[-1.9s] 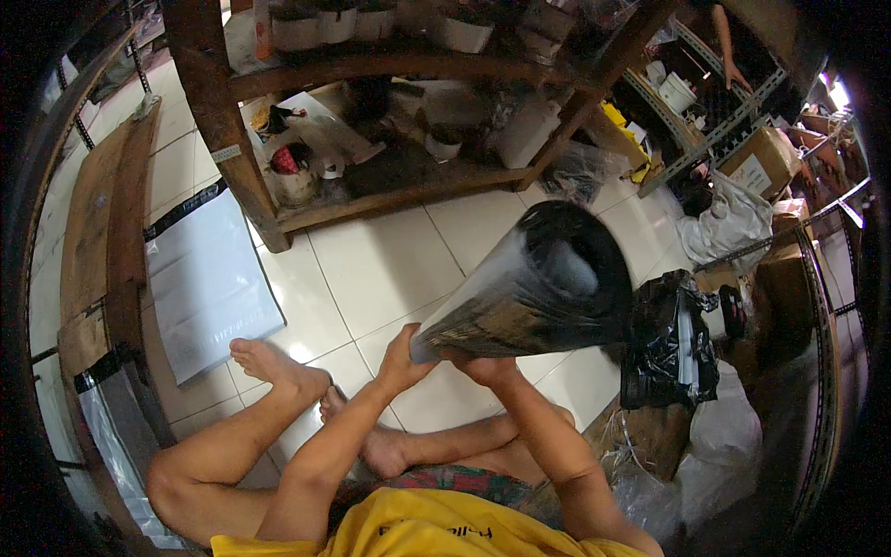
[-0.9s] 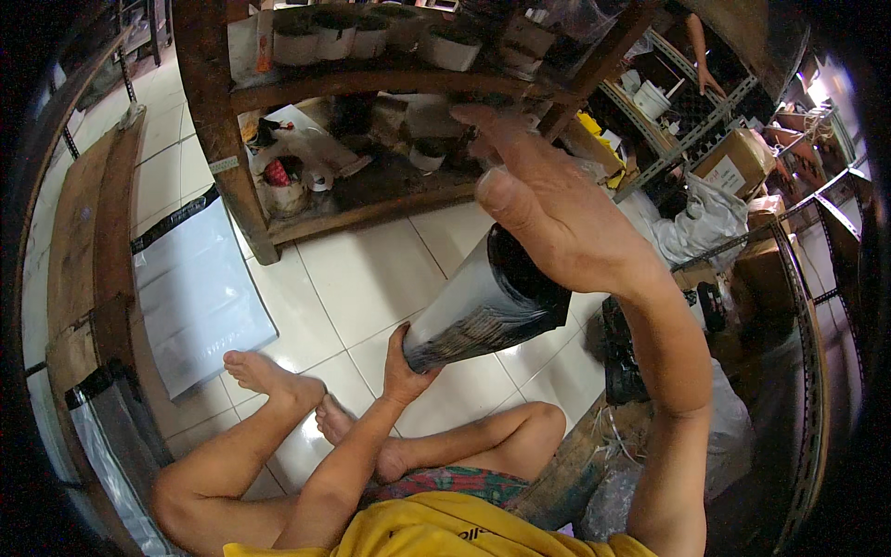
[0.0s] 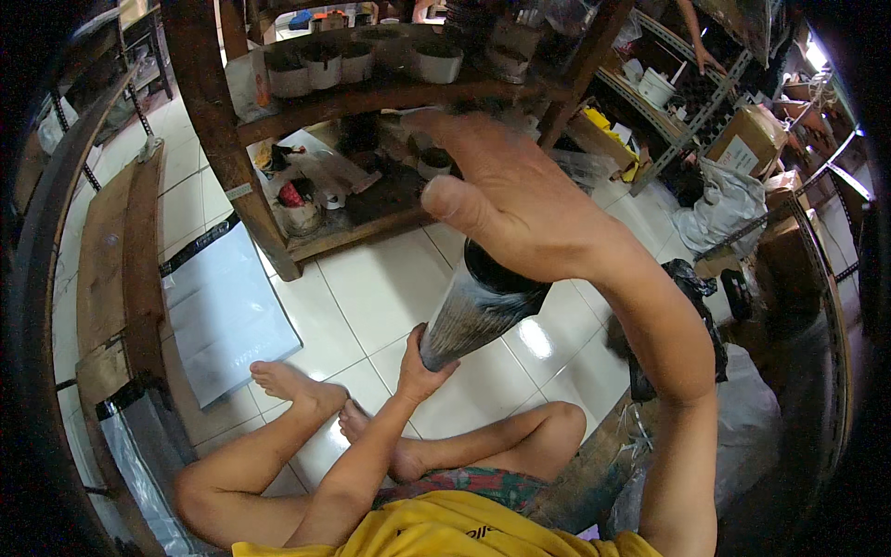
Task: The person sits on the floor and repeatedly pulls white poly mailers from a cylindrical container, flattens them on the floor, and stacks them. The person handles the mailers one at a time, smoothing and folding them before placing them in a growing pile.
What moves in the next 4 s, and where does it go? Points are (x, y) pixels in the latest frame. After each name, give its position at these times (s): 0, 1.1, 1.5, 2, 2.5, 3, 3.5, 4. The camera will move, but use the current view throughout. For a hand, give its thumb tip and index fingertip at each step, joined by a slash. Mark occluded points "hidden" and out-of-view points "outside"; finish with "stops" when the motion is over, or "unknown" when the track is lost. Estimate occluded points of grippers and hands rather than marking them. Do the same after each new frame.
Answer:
bundle of white poly mailers with black strip: (482, 304) (485, 308) (481, 325) (491, 295) (484, 310) (499, 318) (503, 299) (495, 308)
right hand: (408, 234)/(409, 153) (430, 218)/(432, 157) (418, 227)/(417, 159) (469, 203)/(458, 141) (411, 223)/(414, 148) (472, 249)/(462, 169) (440, 186)/(434, 128) (457, 226)/(450, 141)

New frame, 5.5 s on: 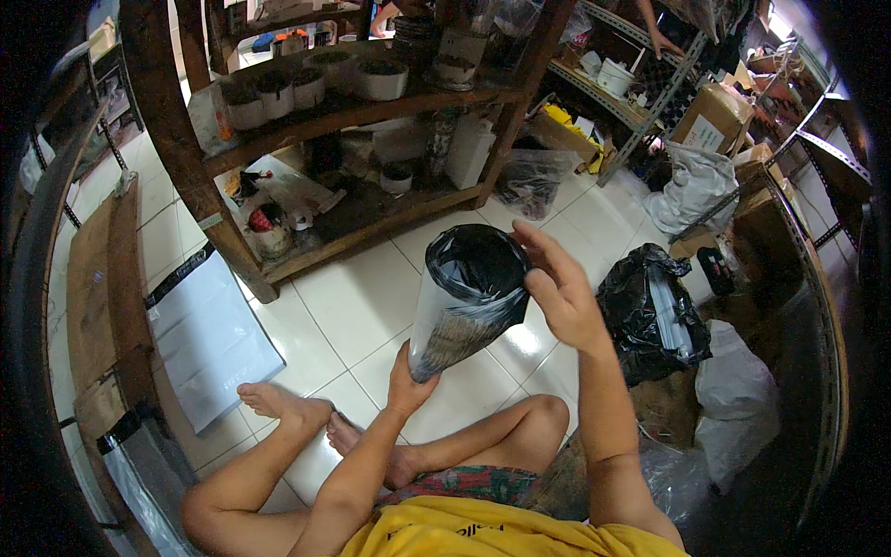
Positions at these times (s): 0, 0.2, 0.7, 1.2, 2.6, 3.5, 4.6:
bundle of white poly mailers with black strip: (465, 297) (469, 298) (469, 304) (473, 307) (489, 319) (492, 287) (438, 341)
left hand: (438, 373)/(412, 338) (438, 371)/(414, 338) (440, 372)/(417, 338) (440, 373)/(416, 339) (450, 372)/(414, 335) (433, 371)/(411, 339) (445, 378)/(422, 356)
right hand: (517, 283)/(519, 226) (501, 250)/(495, 215) (497, 251)/(492, 237) (485, 245)/(469, 232) (395, 247)/(399, 208) (579, 194)/(557, 150) (452, 360)/(457, 356)

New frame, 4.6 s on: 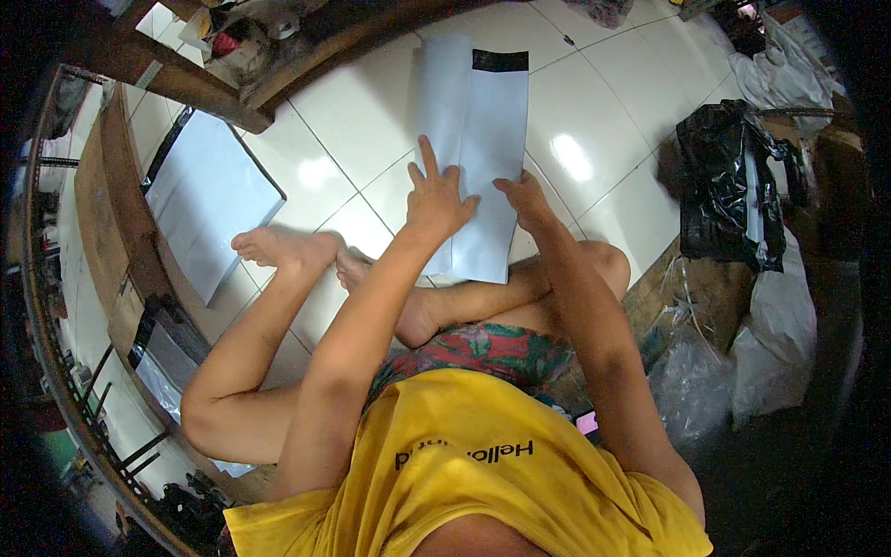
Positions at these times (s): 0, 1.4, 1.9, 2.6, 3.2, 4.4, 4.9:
bundle of white poly mailers with black strip: (473, 153) (443, 141) (449, 137) (438, 130) (428, 125) (447, 123) (427, 145)
left hand: (479, 201)/(451, 172) (411, 195)/(392, 180) (420, 198)/(391, 187) (467, 201)/(445, 205) (427, 197)/(407, 199) (367, 109)/(356, 109) (364, 180)/(355, 180)
right hand: (491, 178)/(497, 173) (543, 108)/(540, 93) (549, 113)/(541, 102) (523, 71)/(515, 61) (535, 75)/(541, 59) (571, 170)/(572, 167) (571, 130)/(569, 117)

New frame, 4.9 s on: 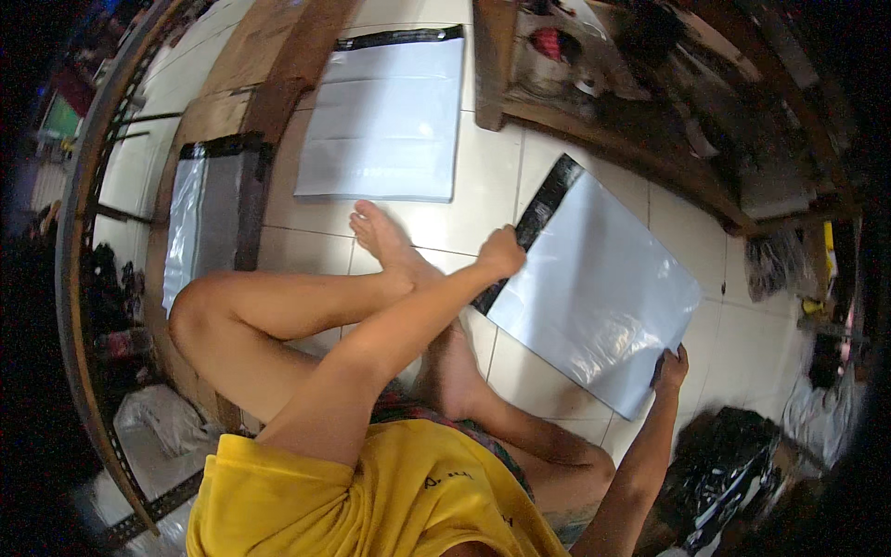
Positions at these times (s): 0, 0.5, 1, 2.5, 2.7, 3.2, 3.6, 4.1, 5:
bundle of white poly mailers with black strip: (592, 285) (587, 283) (624, 290) stops
stack of creased white poly mailers with black strip: (386, 118) (386, 118) (398, 121) (384, 137) (381, 143) (388, 166) (405, 171) (407, 176) (467, 239)
left hand: (517, 248)/(508, 238) (463, 184)/(446, 165) (334, 171)/(320, 166) (357, 208)/(363, 211) (365, 215)/(372, 217) (374, 244)/(369, 261) (346, 112)/(336, 100) (347, 123)/(343, 107) (308, 131)/(314, 121)
right hand: (665, 349)/(672, 338) (655, 276)/(665, 270) (468, 171)/(485, 175) (479, 168)/(473, 175) (439, 181)/(443, 187) (452, 212)/(467, 204) (449, 230)/(466, 223) (432, 225)/(448, 216) (560, 302)/(579, 265)

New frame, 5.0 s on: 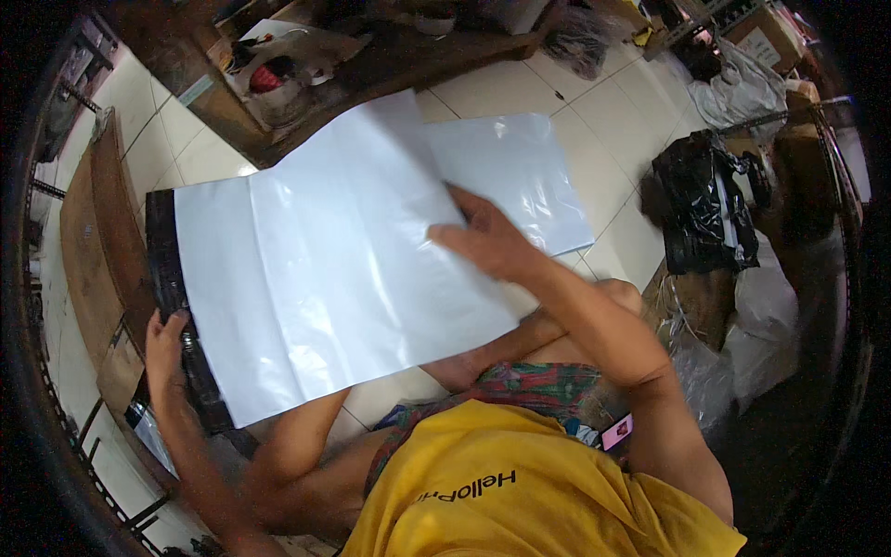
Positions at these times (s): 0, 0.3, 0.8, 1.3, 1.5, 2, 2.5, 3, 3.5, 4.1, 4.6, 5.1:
stack of creased white poly mailers with black strip: (341, 265) (455, 212) (488, 192) (478, 201) (474, 203) (469, 206) stops
left hand: (180, 312)/(178, 302) (311, 240)/(311, 232) (375, 192)/(376, 187) (378, 207)/(378, 204) (372, 214)/(372, 212) (361, 213)/(362, 213) (363, 210)/(361, 212) (351, 213)/(342, 223) (356, 212)/(347, 218) (367, 221)/(339, 206) (556, 237)/(542, 203) (456, 243)/(426, 216)
right hand: (433, 232)/(423, 196) (558, 169)/(544, 140) (581, 169)/(571, 147) (569, 185)/(558, 172) (561, 191)/(556, 183) (557, 194)/(556, 188) (551, 193)/(560, 185) (563, 187)/(566, 187) (559, 187)/(563, 187) (542, 233)/(551, 197) (541, 241)/(546, 205) (544, 234)/(549, 198)

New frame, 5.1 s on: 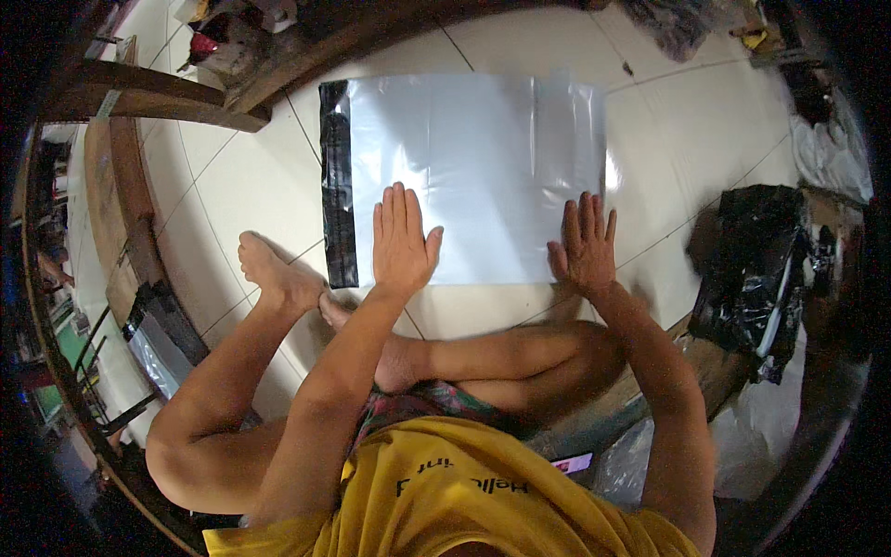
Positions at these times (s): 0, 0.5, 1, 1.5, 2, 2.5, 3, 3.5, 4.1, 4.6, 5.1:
stack of creased white poly mailers with black strip: (464, 181) (464, 179) (461, 185) (465, 181) (463, 175) (464, 176) (463, 167) (462, 168) (461, 181) (466, 173) (466, 204)
left hand: (435, 230)/(406, 191) (440, 234)/(409, 198) (528, 130)/(500, 88) (428, 117)/(403, 80) (475, 242)/(472, 218) (463, 275)/(468, 253) (433, 254)/(436, 242) (357, 256)/(361, 242) (352, 229)/(337, 207) (355, 251)/(350, 221) (394, 257)/(391, 221)
right hand: (553, 240)/(574, 198) (537, 132)/(562, 92) (537, 136)/(553, 91) (539, 134)/(555, 91) (515, 281)/(506, 256) (512, 266)/(508, 252) (561, 258)/(557, 234) (584, 254)/(579, 240) (589, 248)/(584, 216) (583, 242)/(586, 205) (583, 234)/(592, 205)

